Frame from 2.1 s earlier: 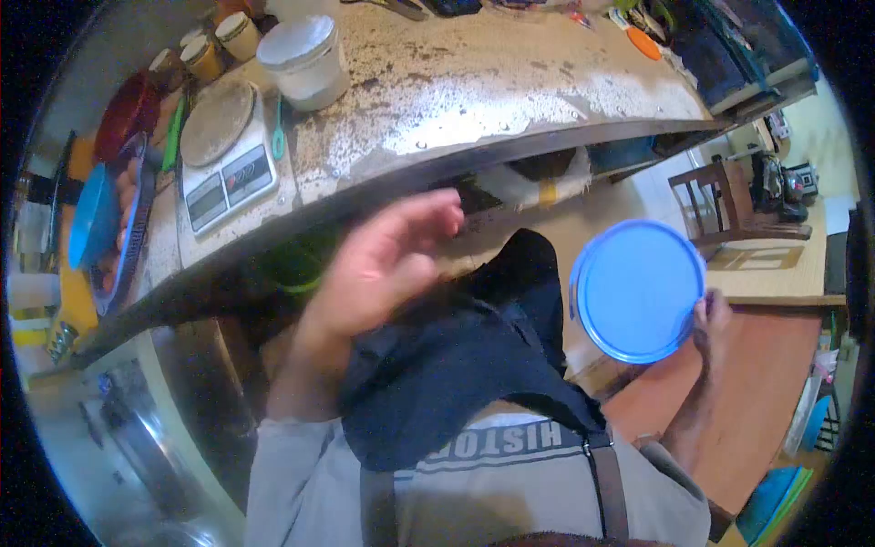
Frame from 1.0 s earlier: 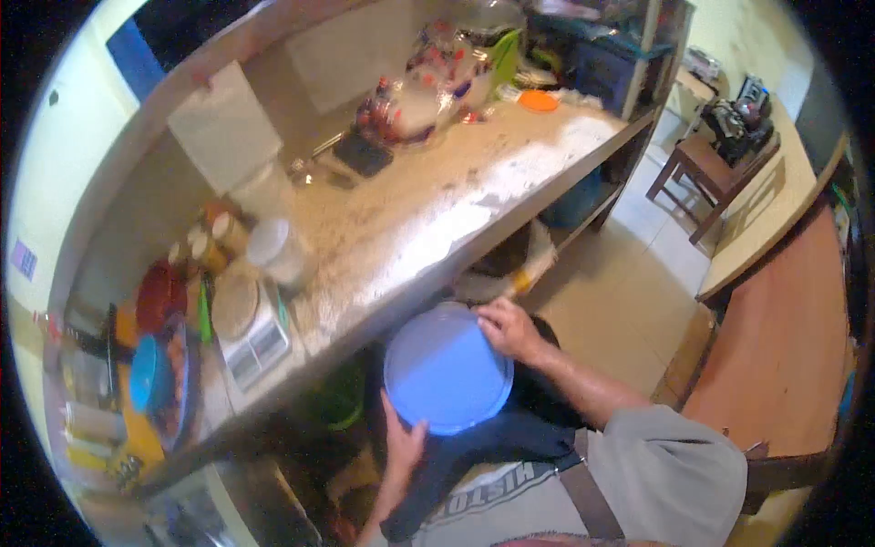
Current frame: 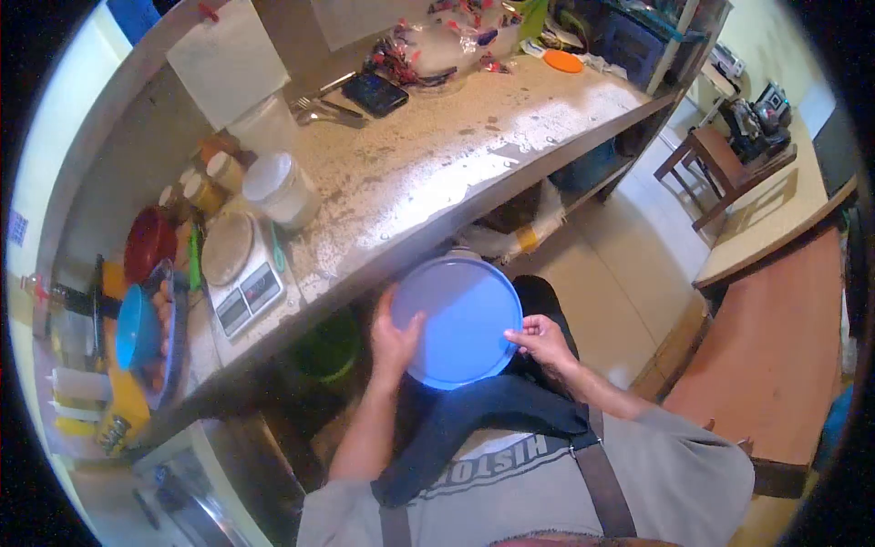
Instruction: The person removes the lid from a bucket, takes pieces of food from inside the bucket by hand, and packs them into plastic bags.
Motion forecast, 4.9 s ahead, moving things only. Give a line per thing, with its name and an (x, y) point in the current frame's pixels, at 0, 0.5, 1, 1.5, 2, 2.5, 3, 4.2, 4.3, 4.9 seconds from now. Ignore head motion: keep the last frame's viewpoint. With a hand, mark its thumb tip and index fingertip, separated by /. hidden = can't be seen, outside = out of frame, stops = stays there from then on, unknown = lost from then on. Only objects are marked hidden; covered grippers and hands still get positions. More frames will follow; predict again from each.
round blue lid: (455, 323) (472, 312) (569, 129) (543, 129) stops
small clear plastic bag: hidden hidden hidden hidden (426, 322) (460, 328) (453, 326) (439, 364) (434, 362) (439, 334)
left hand: (422, 312)/(396, 285) (418, 304)/(405, 285) (419, 336)/(409, 311) (387, 330)/(378, 316) (383, 382)/(367, 365) (427, 358)/(400, 322) (445, 351)/(439, 335) (240, 535)/(195, 485) (235, 535)/(189, 483) (385, 352)/(375, 336)
right hand: (508, 330)/(516, 324) (526, 319)/(539, 302) (615, 129)/(608, 131) (458, 334)/(454, 322) (422, 289)/(418, 280) (465, 324)/(450, 306) (461, 304)/(455, 306) (457, 356)/(455, 354) (455, 359)/(454, 356) (455, 332)/(464, 325)

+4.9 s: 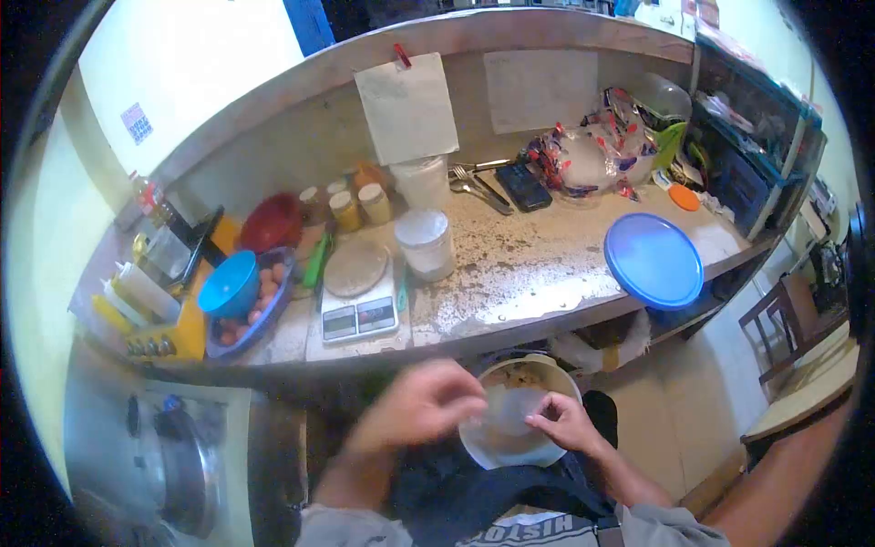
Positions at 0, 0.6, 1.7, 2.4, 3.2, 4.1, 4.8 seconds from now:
small clear plastic bag: (510, 414) (509, 428) (512, 449) (510, 449) (514, 447) (492, 434) (518, 434)
small bunch of pale food pieces: hidden hidden hidden hidden hidden (557, 403) (519, 425)
left hand: (482, 406)/(477, 392) (491, 426)/(484, 420) (503, 440)/(494, 437) (501, 441)/(493, 437) (502, 441)/(497, 435) (471, 422)/(460, 416) (510, 418)/(501, 421)

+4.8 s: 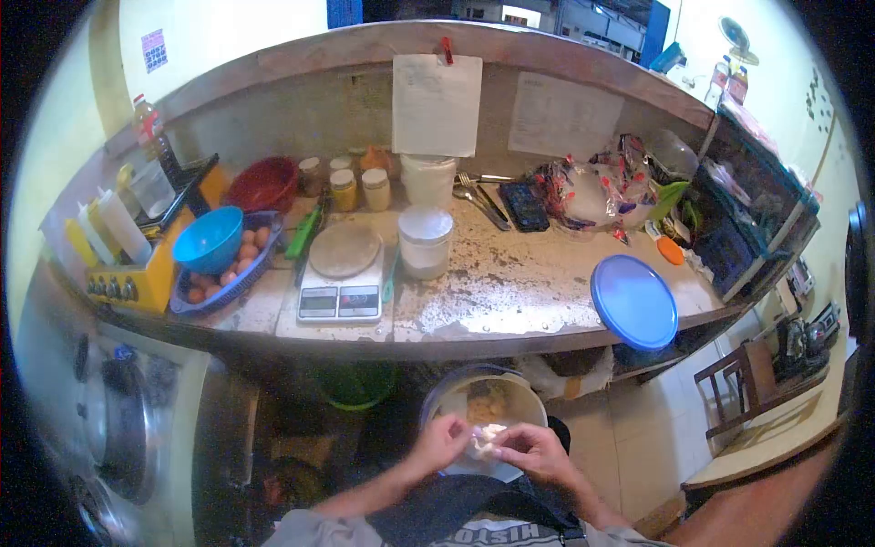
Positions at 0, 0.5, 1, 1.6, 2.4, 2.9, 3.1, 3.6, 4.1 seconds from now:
small clear plastic bag: (479, 446) (478, 439) (475, 440) (478, 443) (471, 440) (477, 446) (487, 465) (488, 461) (489, 457)
small bunch of pale food pieces: (489, 436) (491, 430) (489, 433) (481, 434) (470, 436) (477, 446) hidden hidden hidden
left hand: (476, 428)/(466, 431) (480, 433)/(479, 427) (473, 434)/(473, 424) (477, 444)/(478, 426) (469, 438)/(474, 422) (449, 429)/(431, 353) outside/(372, 314) (326, 501)/(533, 309) (492, 438)/(482, 356)
right hand: (497, 450)/(497, 441) (498, 443)/(500, 434) (493, 449)/(493, 434) (495, 457)/(486, 447) (494, 430)/(497, 411) (497, 438)/(501, 431) (494, 439)/(497, 430) (490, 441)/(492, 428) (499, 434)/(502, 428)

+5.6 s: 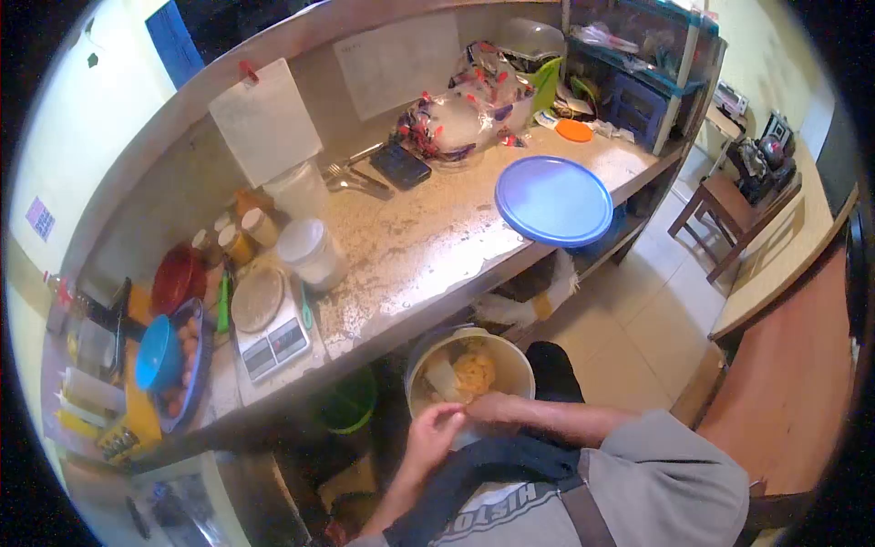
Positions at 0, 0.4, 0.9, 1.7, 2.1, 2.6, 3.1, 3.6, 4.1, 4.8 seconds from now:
small clear plastic bag: (465, 429) (479, 408) (472, 410) (463, 408) (465, 409) (464, 411) (463, 409) (465, 411) (458, 433) (449, 429)
left hand: (462, 414)/(458, 403) (473, 416)/(454, 392) (468, 411)/(462, 405) (455, 408)/(448, 405) (456, 408)/(451, 408) (455, 409)/(451, 407) (454, 407)/(449, 407) (447, 417)/(442, 412) (450, 435)/(435, 441) (440, 426)/(428, 426)
right hand: (473, 418)/(473, 414) (478, 398)/(476, 392) (469, 401)/(468, 396) (465, 416)/(458, 389) (467, 417)/(461, 392) (467, 418)/(462, 394) (468, 416)/(461, 392) (479, 393)/(474, 381) (463, 367)/(461, 354) (477, 408)/(475, 396)

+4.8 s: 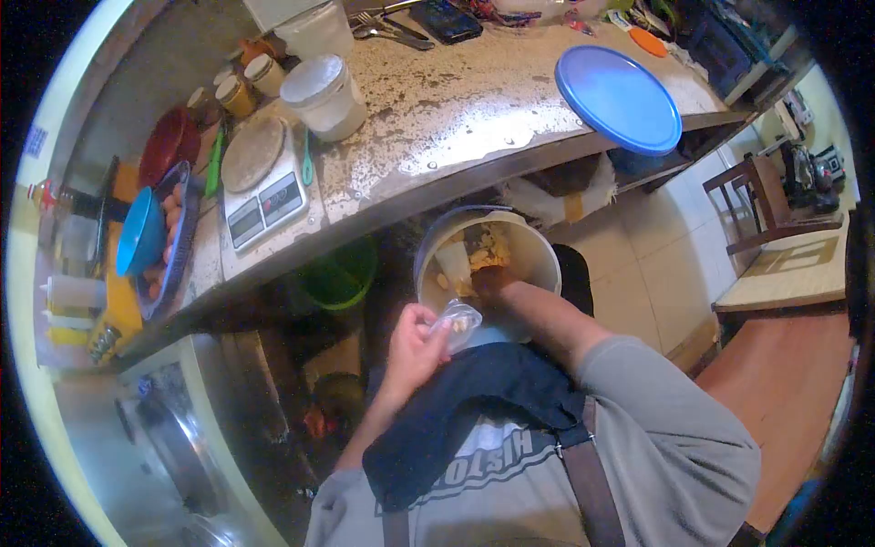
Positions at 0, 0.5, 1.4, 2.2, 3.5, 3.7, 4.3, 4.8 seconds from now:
small clear plastic bag: (455, 325) (454, 292) (484, 280) (475, 284) (468, 325) (469, 314) (480, 286) (478, 291)
small bunch of pale food pieces: (457, 327) (454, 299) hidden hidden (465, 324) (466, 313) hidden hidden
pale food piece: hidden (494, 272) (484, 286) (480, 283) hidden hidden hidden hidden
left hand: (447, 320)/(432, 318) (436, 290)/(435, 292) (476, 289)/(469, 280) (471, 295)/(463, 282) (449, 322)/(444, 324) (450, 310)/(446, 311) (471, 297)/(461, 284) (466, 302)/(456, 286)
right hand: (483, 303)/(483, 289) (500, 272)/(498, 260) (503, 295)/(495, 285) (490, 279)/(480, 259) (485, 294)/(485, 288) (503, 280)/(500, 275) (498, 275)/(490, 257) (511, 276)/(491, 249)

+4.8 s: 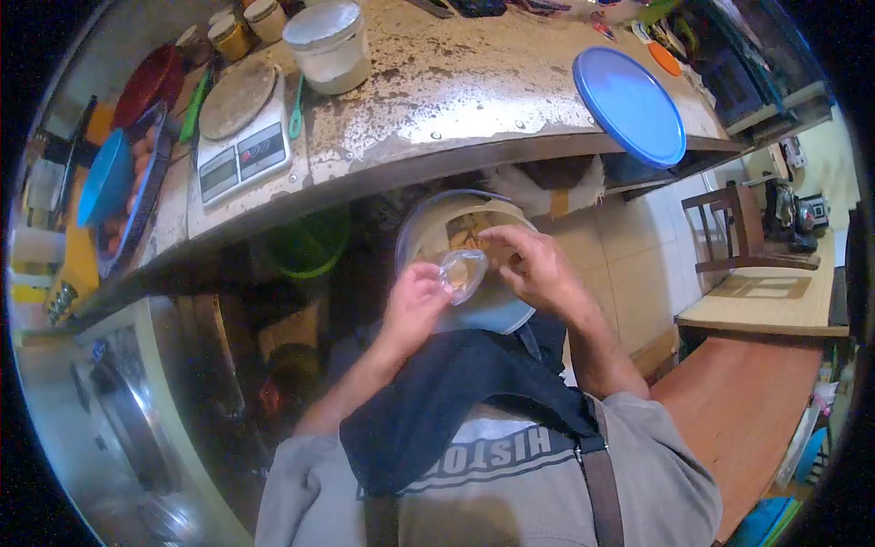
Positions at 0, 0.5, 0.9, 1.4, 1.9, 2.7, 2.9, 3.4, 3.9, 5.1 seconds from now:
small clear plastic bag: (462, 275) (460, 305) (454, 320) (443, 319) (445, 316) (461, 314) (464, 311) (470, 306) (464, 271) (473, 264)
small bunch of pale food pieces: hidden hidden (457, 323) (446, 322) (450, 320) (462, 318) (465, 312) (472, 307) hidden hidden
pale food piece: hidden hidden hidden hidden hidden hidden hidden hidden (492, 272) (471, 266)
left hand: (449, 285)/(439, 267) (433, 315)/(431, 308) (434, 324)/(429, 321) (424, 323)/(417, 323) (429, 318)/(422, 318) (441, 314)/(437, 308) (453, 314)/(448, 295) (452, 302)/(445, 295) (448, 280)/(442, 277) (460, 278)/(453, 271)
right hand: (503, 264)/(486, 233) (489, 290)/(474, 276) (443, 223)/(445, 217) (444, 239)/(447, 234) (461, 245)/(464, 242) (483, 278)/(484, 267) (459, 269)/(461, 261) (455, 280)/(456, 271) (493, 279)/(490, 268) (485, 284)/(489, 258)

